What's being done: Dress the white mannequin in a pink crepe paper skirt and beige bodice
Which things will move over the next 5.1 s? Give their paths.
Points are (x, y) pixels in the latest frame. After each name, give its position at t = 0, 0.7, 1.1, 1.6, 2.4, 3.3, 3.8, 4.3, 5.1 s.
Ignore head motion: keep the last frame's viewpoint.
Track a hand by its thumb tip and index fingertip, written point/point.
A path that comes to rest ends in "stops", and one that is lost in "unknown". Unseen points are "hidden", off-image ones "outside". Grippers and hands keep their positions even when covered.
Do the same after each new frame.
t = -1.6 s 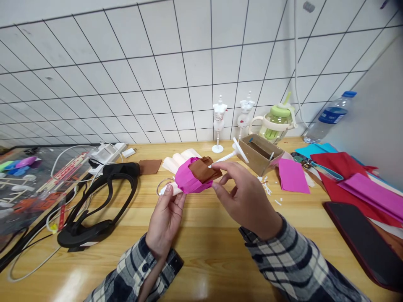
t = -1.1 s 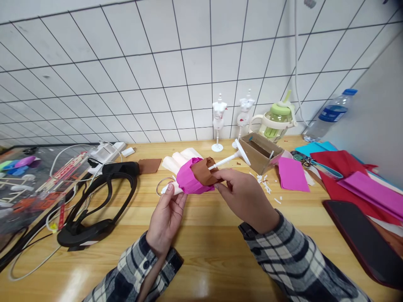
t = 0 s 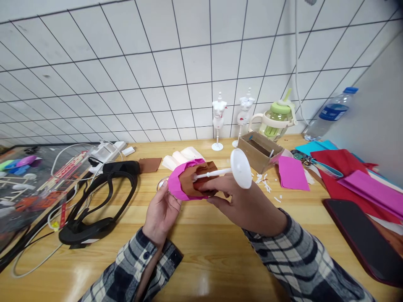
white mannequin in pink and brown paper skirt: (192, 180) (172, 185) (193, 184) (197, 188) (199, 193) (199, 188) (199, 192) stops
thin white tape roll: (164, 185) (164, 185) (164, 185) (164, 185) hidden (153, 181) (197, 207) (202, 218) (193, 223)
left hand: (170, 181)/(171, 173) (169, 179)/(148, 150) (213, 199)/(221, 197) (220, 207)/(223, 203) (160, 201)/(162, 197) (154, 196)/(154, 195) (192, 227)/(194, 226) (202, 239)/(212, 235) (201, 239)/(202, 240)
right hand: (212, 197)/(202, 188) (242, 193)/(237, 186) (244, 192)/(239, 187) (243, 193)/(239, 188) (243, 191)/(238, 188) (217, 205)/(226, 175) (215, 227)/(216, 203) (203, 237)/(209, 215) (205, 232)/(205, 212)

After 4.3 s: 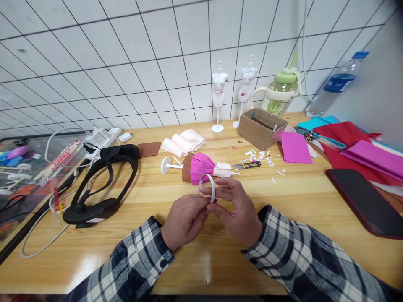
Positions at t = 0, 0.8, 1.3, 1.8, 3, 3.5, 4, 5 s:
thin white tape roll: (207, 190) (196, 196) (198, 197) (197, 196) (120, 163) (131, 171) (141, 178) (141, 178)
left hand: (207, 209)/(217, 204) (205, 211)/(206, 212) (205, 212)/(208, 213) (205, 211)/(208, 212) (124, 166)/(128, 162) (160, 171)/(157, 168) (205, 208)/(209, 208) (204, 204)/(206, 206)
right hand: (208, 205)/(214, 183) (209, 203)/(209, 184) (212, 206)/(210, 195) (210, 205)/(211, 184) (218, 196)/(217, 198) (214, 200)/(212, 202) stops

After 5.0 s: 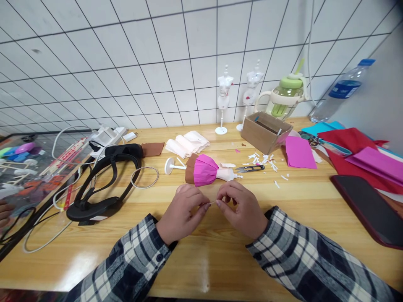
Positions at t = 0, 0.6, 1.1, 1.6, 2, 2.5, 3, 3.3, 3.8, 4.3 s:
small strip of double-sided tape: (213, 202) (212, 188) (214, 193) (211, 196) (211, 197) (211, 200) (210, 199) (208, 201) (209, 201) (209, 205)
left hand: (208, 205)/(209, 207) (207, 202)/(217, 192) (211, 217)/(221, 197) (210, 204)/(214, 204) (208, 201)/(215, 202) (209, 205)/(216, 207) (211, 204)/(215, 206) (208, 203)/(214, 206) (209, 204)/(214, 208) (207, 207)/(216, 207)
right hand: (219, 202)/(218, 202) (222, 196)/(217, 192) (222, 197)/(219, 196) (214, 203)/(211, 205) (214, 205)/(207, 202) (215, 204)/(213, 205) (214, 203)/(210, 204) (213, 205)/(207, 204) (214, 204)/(210, 203) (213, 206)/(211, 205)

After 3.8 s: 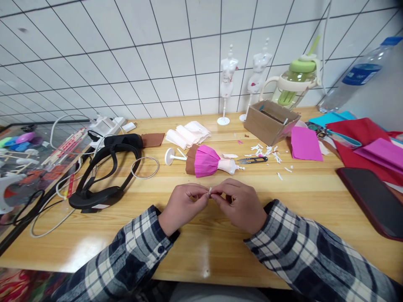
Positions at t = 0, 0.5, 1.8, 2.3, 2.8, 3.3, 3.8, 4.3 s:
small strip of double-sided tape: (210, 191) (209, 195) (209, 195) (211, 194) (211, 188) (209, 190) (210, 194) (218, 192)
right hand: (214, 195)/(210, 194) (214, 197)/(211, 196) (215, 195)/(211, 195) (215, 196)/(212, 196) (215, 193)/(211, 193) (213, 197)/(208, 195) (215, 196)/(213, 198) (224, 188)/(224, 188)

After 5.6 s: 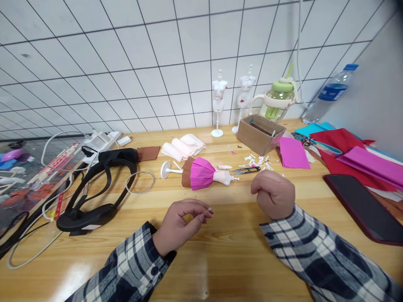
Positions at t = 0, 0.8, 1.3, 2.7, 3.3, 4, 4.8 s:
small strip of double-sided tape: (210, 210) (208, 212) (206, 213) hidden hidden (224, 162) (225, 162)
left hand: (205, 216)/(212, 220) (210, 219)/(214, 224) (203, 208)/(203, 217) (222, 162)/(226, 164) (225, 162)/(227, 165) (219, 165)/(225, 155) (219, 164)/(225, 152)
right hand: (258, 184)/(247, 190) (214, 215)/(214, 218) (230, 197)/(225, 198) (229, 177)/(227, 167) (229, 177)/(227, 164) (235, 172)/(229, 163) (234, 172)/(231, 162)

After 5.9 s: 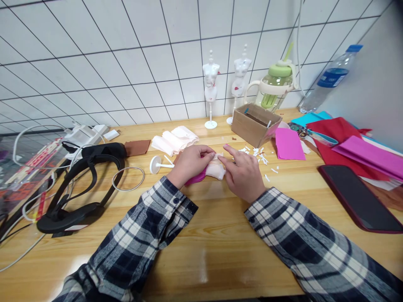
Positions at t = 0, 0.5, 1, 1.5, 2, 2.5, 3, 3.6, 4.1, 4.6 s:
left hand: (214, 154)/(215, 157) (213, 156)/(214, 157) (213, 157)/(215, 158) (214, 162)/(216, 163) (211, 174)/(213, 174) (211, 177)/(214, 179) (210, 178)/(214, 181) (215, 179)/(212, 178) (210, 176)/(211, 175) (207, 174)/(211, 170)
right hand: (228, 170)/(218, 158) (229, 168)/(218, 158) (220, 169)/(226, 147) (222, 167)/(221, 163) (220, 179)/(216, 162) (220, 178)/(214, 165) (219, 175)/(214, 166) (218, 179)/(214, 168) stops

